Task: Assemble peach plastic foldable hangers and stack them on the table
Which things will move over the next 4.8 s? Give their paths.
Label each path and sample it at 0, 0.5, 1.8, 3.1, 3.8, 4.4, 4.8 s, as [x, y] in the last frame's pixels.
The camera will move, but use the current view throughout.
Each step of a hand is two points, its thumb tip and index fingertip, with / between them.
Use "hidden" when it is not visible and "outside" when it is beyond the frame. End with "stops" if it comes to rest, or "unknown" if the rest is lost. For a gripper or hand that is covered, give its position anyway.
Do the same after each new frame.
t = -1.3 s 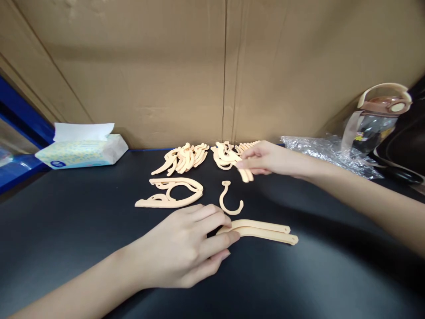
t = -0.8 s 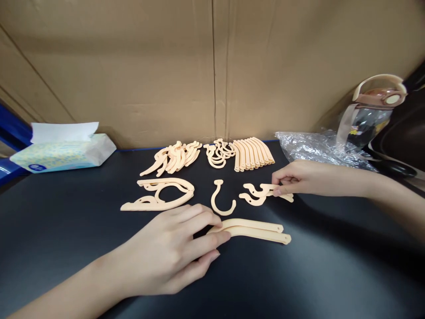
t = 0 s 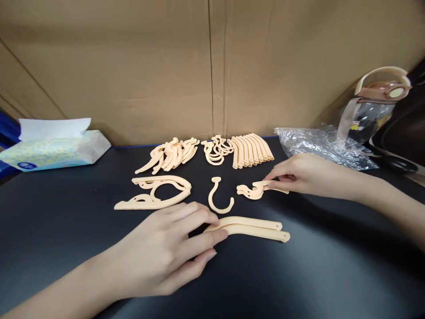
left hand: [210, 245]/[229, 238] [209, 245]/[230, 237] [210, 245]/[227, 236] [211, 239]/[229, 221] [193, 220]/[217, 217] stops
right hand: [266, 185]/[267, 189] [267, 186]/[265, 189] [258, 196]/[251, 192] [261, 187]/[255, 189] [255, 200]/[246, 197] [252, 212]/[233, 210] [267, 202]/[228, 199]

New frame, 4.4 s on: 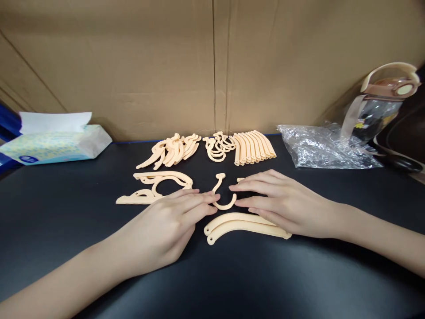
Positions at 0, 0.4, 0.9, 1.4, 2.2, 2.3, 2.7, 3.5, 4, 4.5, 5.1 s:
peach plastic hanger hook: [215, 197] [216, 195] [220, 183] [226, 193] [237, 197] [243, 186] [255, 169] [251, 176] [252, 176] [256, 180] [255, 181]
long peach plastic hanger arm: [249, 226] [249, 226] [249, 226] [249, 226] [249, 226] [249, 226] [249, 226] [255, 246] [213, 261] [170, 219] [163, 221]
left hand: [194, 215]/[218, 215] [193, 214]/[220, 213] [195, 210]/[220, 190] [202, 219]/[230, 200] [209, 229]/[231, 196] [212, 234]/[228, 192] [212, 244]/[213, 246] [209, 236]/[210, 242] [202, 206]/[204, 213] [187, 173]/[198, 175] [193, 229]/[215, 218]
right hand: [254, 208]/[235, 207] [269, 198]/[230, 195] [260, 196]/[234, 190] [256, 201]/[244, 200] [258, 192]/[248, 193] [260, 186]/[252, 189] [261, 184]/[258, 185] [257, 186]/[254, 189] [258, 189]/[255, 190] [251, 199]/[258, 195] [250, 202]/[256, 194]

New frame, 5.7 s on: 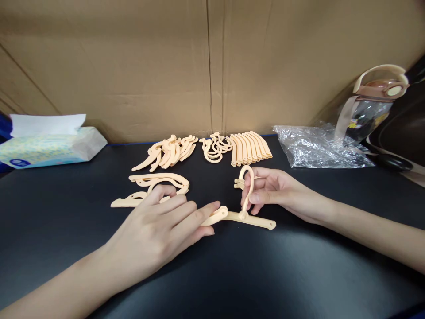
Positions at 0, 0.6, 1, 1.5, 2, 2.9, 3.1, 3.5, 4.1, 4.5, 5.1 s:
long peach plastic hanger arm: [186, 220] [199, 222] [201, 223] [201, 225] [201, 223] [201, 218] [201, 217] [202, 218] [197, 223] [197, 224] [200, 227]
left hand: [208, 223]/[218, 204] [202, 224]/[227, 209] [199, 225]/[228, 211] [204, 228]/[226, 213] [202, 225]/[227, 210] [208, 220]/[224, 208] [208, 223]/[225, 210] [207, 225]/[227, 211] [202, 225]/[228, 207] [208, 227]/[228, 207] [203, 227]/[226, 211]
right hand: [246, 200]/[248, 191] [245, 201]/[247, 191] [245, 201]/[242, 190] [242, 203]/[246, 196] [242, 202]/[246, 195] [246, 192]/[243, 180] [246, 195]/[241, 180] [245, 193]/[242, 183] [244, 194]/[249, 186] [244, 193]/[251, 188] [245, 194]/[235, 167]

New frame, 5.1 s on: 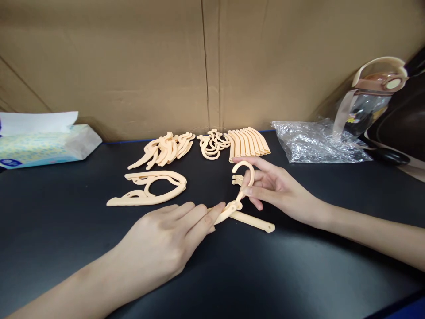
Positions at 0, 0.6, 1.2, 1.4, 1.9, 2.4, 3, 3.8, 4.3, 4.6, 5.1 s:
peach plastic hanger hook: [250, 178] [250, 178] [250, 180] [249, 181] [246, 187] [229, 181] [209, 178] [209, 184] [211, 185] [211, 189] [210, 190]
long peach plastic hanger arm: [195, 225] [197, 227] [197, 227] [197, 227] [189, 230] [181, 242] [170, 252] [169, 257] [166, 260] [166, 265] [163, 270]
long peach plastic hanger arm: [240, 217] [240, 217] [240, 217] [240, 217] [241, 218] [242, 216] [242, 209] [252, 223] stops
left hand: [199, 225]/[223, 208] [207, 223]/[227, 208] [207, 223]/[226, 208] [207, 224]/[225, 210] [213, 227]/[224, 217] [212, 235]/[223, 218] [212, 203]/[216, 214] [213, 211]/[216, 211] [215, 203]/[219, 211] [217, 213]/[216, 224] [217, 215]/[211, 230]
right hand: [242, 190]/[232, 163] [243, 193]/[229, 160] [243, 193]/[229, 162] [241, 194]/[228, 164] [238, 204]/[223, 168] [236, 219]/[223, 162] [243, 207]/[227, 208] [242, 215]/[234, 214] [238, 231]/[232, 221] [237, 232]/[230, 220] [234, 231]/[228, 218]

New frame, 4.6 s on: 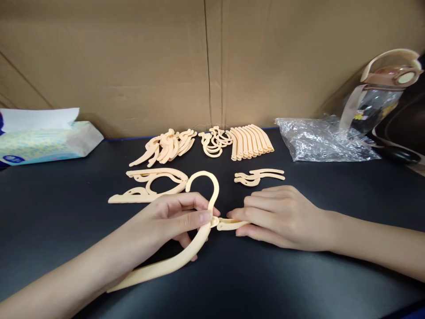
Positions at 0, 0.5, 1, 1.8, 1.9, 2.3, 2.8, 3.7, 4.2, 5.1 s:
peach plastic hanger hook: [212, 188] [211, 190] [215, 193] [217, 192] [218, 192] [220, 193] [220, 196] [219, 199] [226, 200] [227, 197]
long peach plastic hanger arm: [166, 266] [163, 271] [166, 269] [177, 262] [178, 261] [181, 260] [180, 264] [177, 268] [179, 267] [192, 265]
long peach plastic hanger arm: [255, 223] [254, 223] [251, 225] [251, 230] [251, 230] [251, 231] [251, 229] [245, 207] [237, 201] [235, 195]
left hand: [219, 212]/[218, 224] [219, 214]/[213, 230] [218, 217]/[215, 225] [221, 220]/[216, 229] [221, 218]/[216, 230] [230, 223]/[215, 237] [230, 233]/[217, 231] [230, 233]/[220, 236] [230, 235]/[226, 241] [231, 274]/[240, 236]
right hand: [240, 232]/[233, 219] [237, 231]/[230, 218] [235, 234]/[228, 218] [236, 241]/[229, 225] [236, 241]/[229, 225] [238, 242]/[229, 227] [236, 244]/[230, 227] [239, 225]/[231, 217] [243, 223]/[223, 216] [238, 243]/[233, 216]

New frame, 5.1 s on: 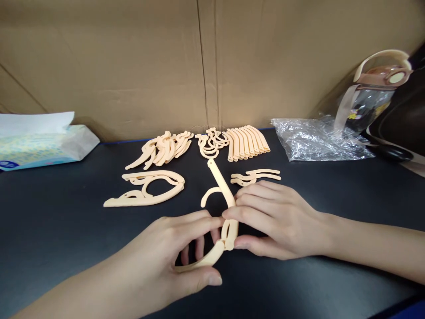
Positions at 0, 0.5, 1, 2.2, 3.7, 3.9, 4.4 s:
peach plastic hanger hook: [221, 198] [226, 201] [229, 203] [235, 200] stops
long peach plastic hanger arm: [187, 268] [216, 235] [223, 225] [242, 224] stops
long peach plastic hanger arm: [229, 197] [233, 188] [237, 194] [241, 193] stops
small notched peach hanger extension: [255, 179] [255, 179] [255, 179] [255, 180] [242, 222] [236, 231] [228, 229]
left hand: [226, 276]/[235, 237] [211, 237]/[225, 231] [206, 225]/[217, 222] [205, 235]/[224, 220] [206, 234]/[226, 225] [210, 250]/[230, 244] [195, 241]/[216, 233]
right hand: [232, 244]/[228, 217] [249, 196]/[244, 203] [249, 196]/[240, 198] [249, 183]/[245, 176] [264, 222]/[254, 234] [258, 228]/[254, 237] [250, 228]/[241, 225]

